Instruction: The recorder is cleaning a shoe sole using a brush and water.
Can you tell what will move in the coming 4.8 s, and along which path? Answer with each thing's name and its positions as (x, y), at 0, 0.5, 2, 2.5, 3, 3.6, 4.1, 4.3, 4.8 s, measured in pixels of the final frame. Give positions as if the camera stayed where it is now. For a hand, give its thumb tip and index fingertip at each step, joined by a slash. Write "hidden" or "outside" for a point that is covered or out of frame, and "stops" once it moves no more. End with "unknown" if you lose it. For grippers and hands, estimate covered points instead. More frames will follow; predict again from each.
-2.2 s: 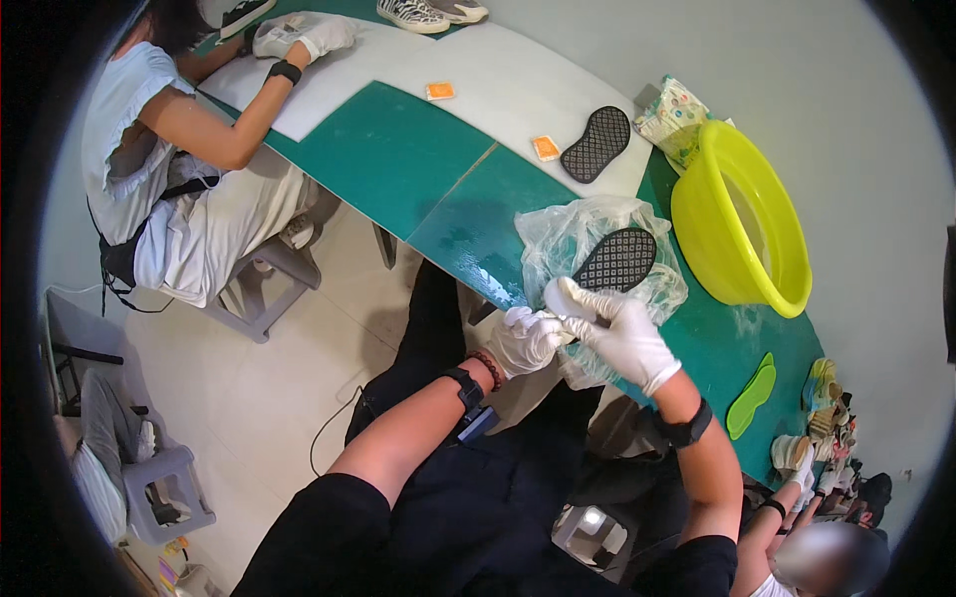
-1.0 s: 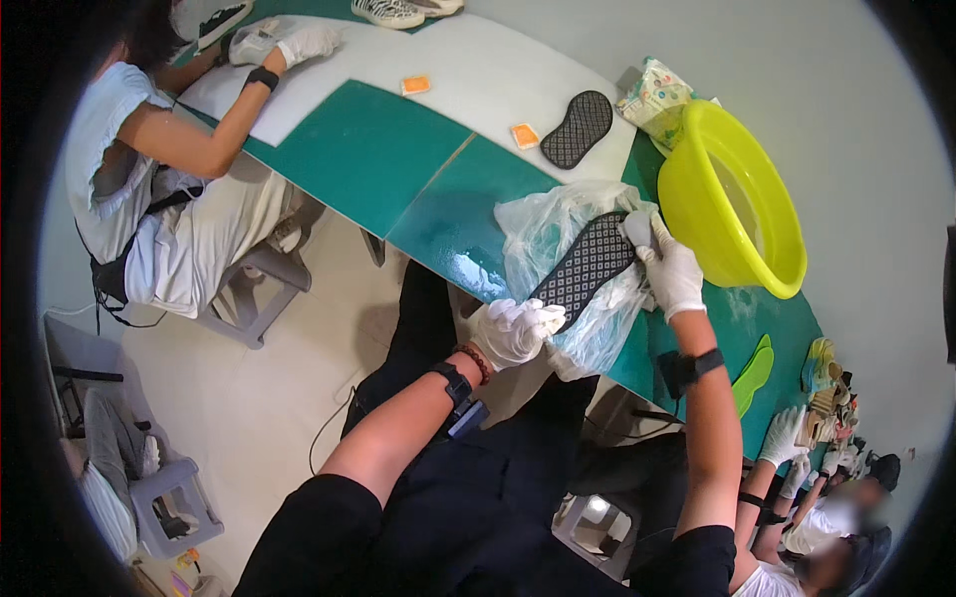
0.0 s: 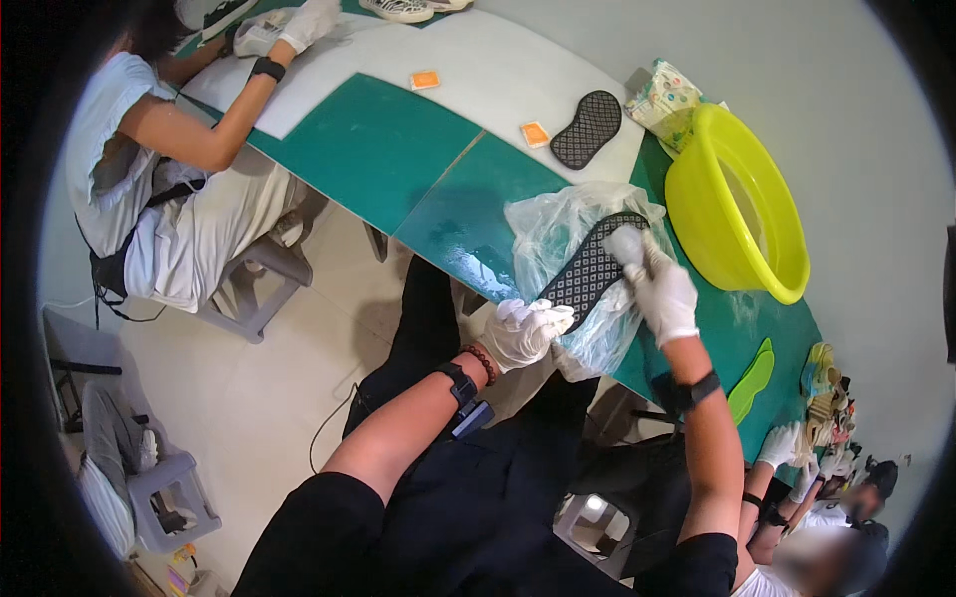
black patterned insole: (589, 272) (587, 277) (597, 267) (608, 271) (567, 264) (555, 252) (566, 251) stops
gray scrub brush: (632, 257) (615, 270) (674, 296) (674, 336) stops
left hand: (551, 330)/(570, 325) (551, 329)/(570, 327) (543, 333)/(568, 322) (581, 285)/(599, 269) (584, 235)/(620, 228) (585, 233)/(602, 227) (594, 231)/(613, 227) (594, 227)/(628, 220) (609, 225)/(631, 218)
right hand: (625, 272)/(640, 237) (611, 284)/(626, 250) (664, 303)/(687, 275) (666, 342)/(694, 321) (663, 342)/(687, 319) stops

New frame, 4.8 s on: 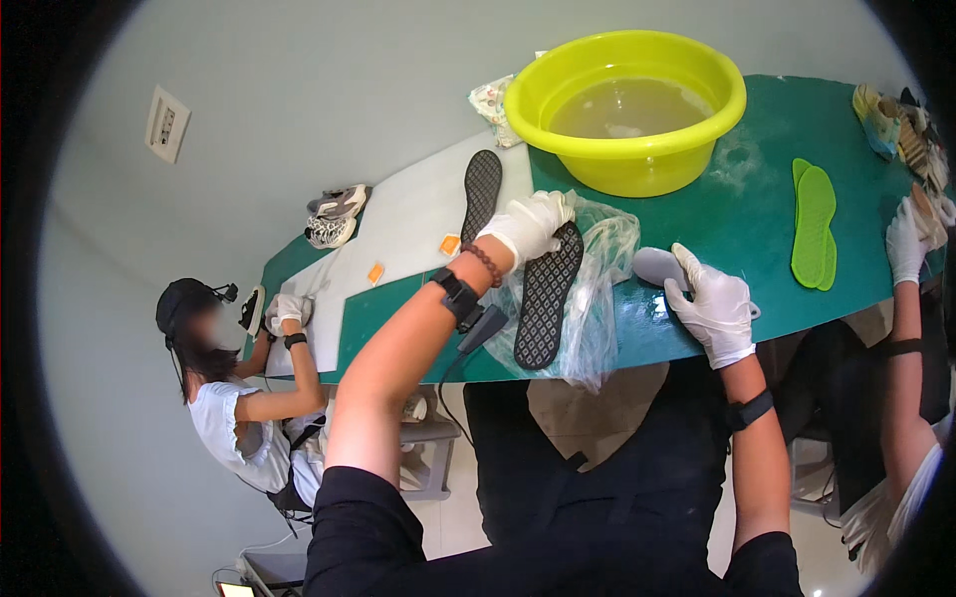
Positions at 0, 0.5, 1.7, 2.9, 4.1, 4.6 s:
black patterned insole: (547, 293) (544, 314) (530, 322) (564, 96) (575, 91) (572, 88)
left hand: (553, 240)/(567, 215) (526, 324)/(540, 306) (526, 333)/(534, 302) (551, 85)/(562, 78) (597, 112)/(587, 92) (599, 104)/(589, 99)

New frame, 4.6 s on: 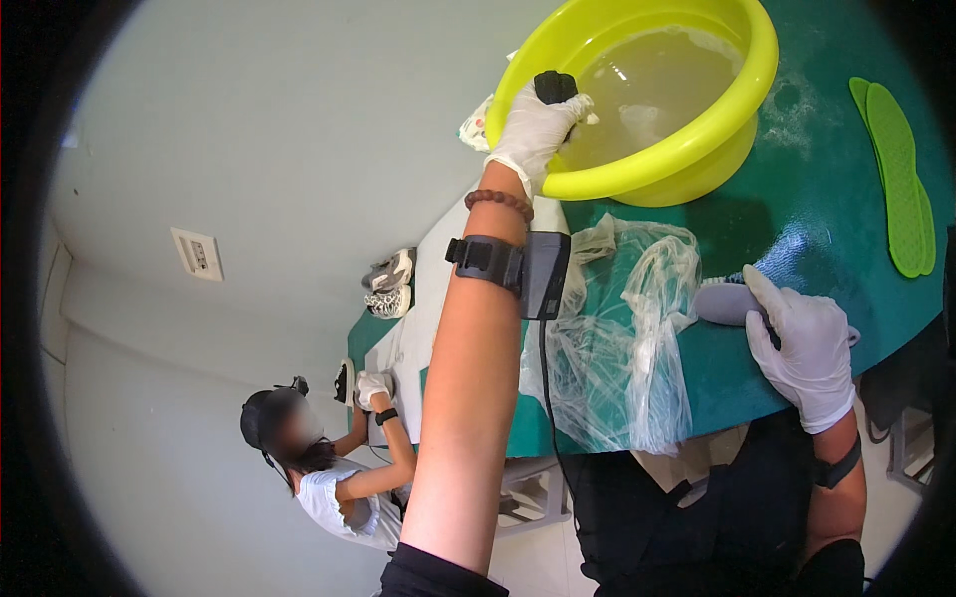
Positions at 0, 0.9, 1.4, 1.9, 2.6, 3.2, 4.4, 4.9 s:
black patterned insole: (556, 90) (560, 92) (545, 87) (559, 97) (563, 98) (557, 96) (603, 350) (544, 336)
left hand: (596, 98)/(582, 94) (584, 99)/(569, 103) (577, 89)/(569, 98) (583, 87)/(568, 78) (568, 86)/(551, 75) (550, 80)/(529, 75) (577, 375)/(570, 331) (494, 335)/(513, 323)

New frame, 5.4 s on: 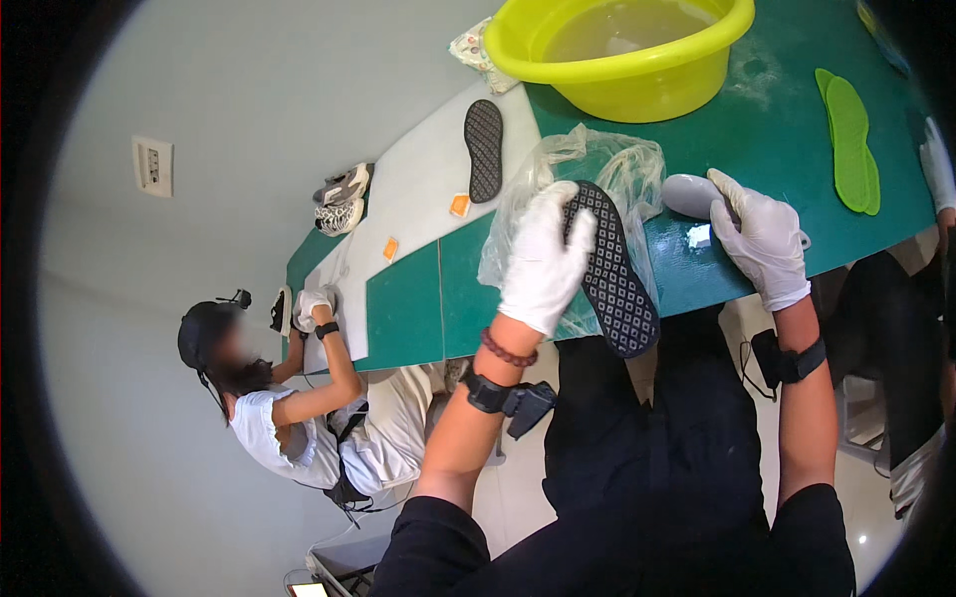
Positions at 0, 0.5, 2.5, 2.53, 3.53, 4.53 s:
black patterned insole: (609, 269) (628, 275) (589, 231) stops
left hand: (588, 218)/(570, 186) (640, 227)/(587, 185) (639, 257)/(591, 216) (639, 258)/(591, 217) (625, 182)/(587, 155) (630, 239)/(599, 190)

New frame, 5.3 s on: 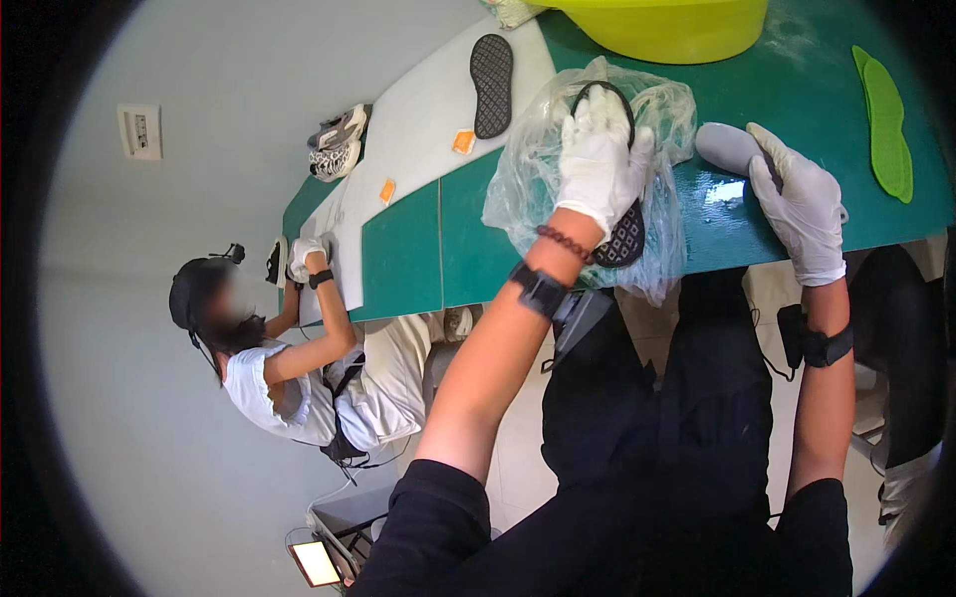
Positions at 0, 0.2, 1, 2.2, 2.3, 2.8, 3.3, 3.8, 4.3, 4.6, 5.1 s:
gray scrub brush: (742, 154) (742, 155) (693, 108) (706, 146) stops
left hand: (648, 134)/(611, 93) (650, 140)/(612, 97) (650, 132)/(618, 96) (669, 144)/(622, 79) (668, 143)/(620, 71) (576, 95)/(526, 57) (447, 153)/(480, 117) (409, 214)/(440, 141) (364, 261)/(377, 169) (382, 250)/(425, 137) (376, 300)/(423, 164)
right hand: (758, 159)/(754, 129) (759, 159)/(755, 129) (726, 116)/(704, 97) (617, 211)/(607, 202) (611, 220)/(603, 212) (615, 255)/(606, 232) (568, 316)/(568, 289) (571, 315)/(559, 300) (571, 368)/(569, 361) (567, 368)/(572, 338) (560, 349)/(576, 339)

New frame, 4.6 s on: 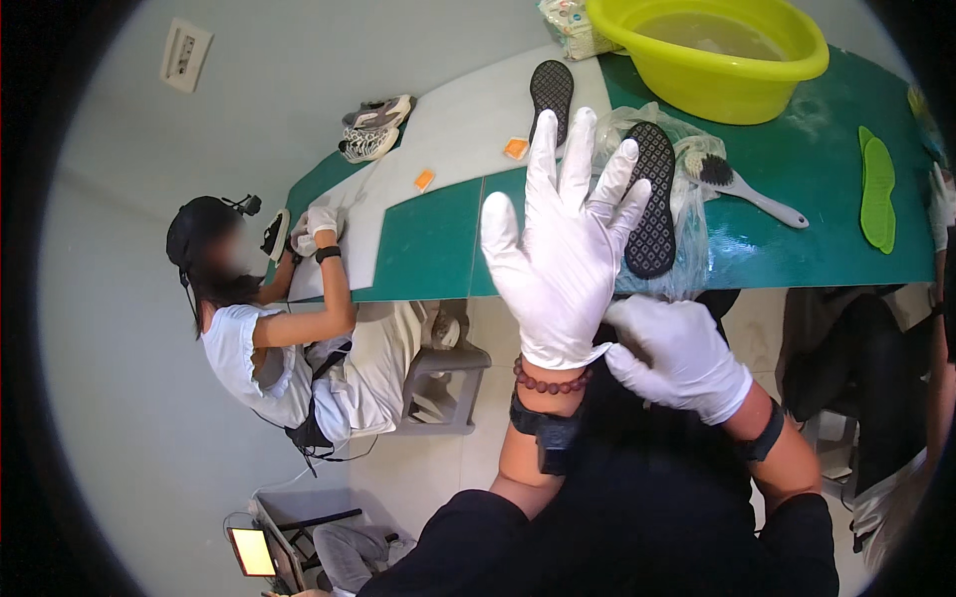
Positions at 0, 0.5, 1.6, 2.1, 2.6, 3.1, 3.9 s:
left hand: (491, 195)/(537, 117) (491, 231)/(537, 136) (531, 325)/(588, 185) (487, 288)/(546, 188) (500, 271)/(566, 194) (527, 269)/(638, 207) (555, 220)/(647, 162)
right hand: (609, 351)/(614, 326) (614, 327)/(624, 322) (629, 324)/(626, 308) (658, 312)/(654, 285) (632, 325)/(613, 323) (629, 352)/(617, 333) (639, 339)/(632, 345)

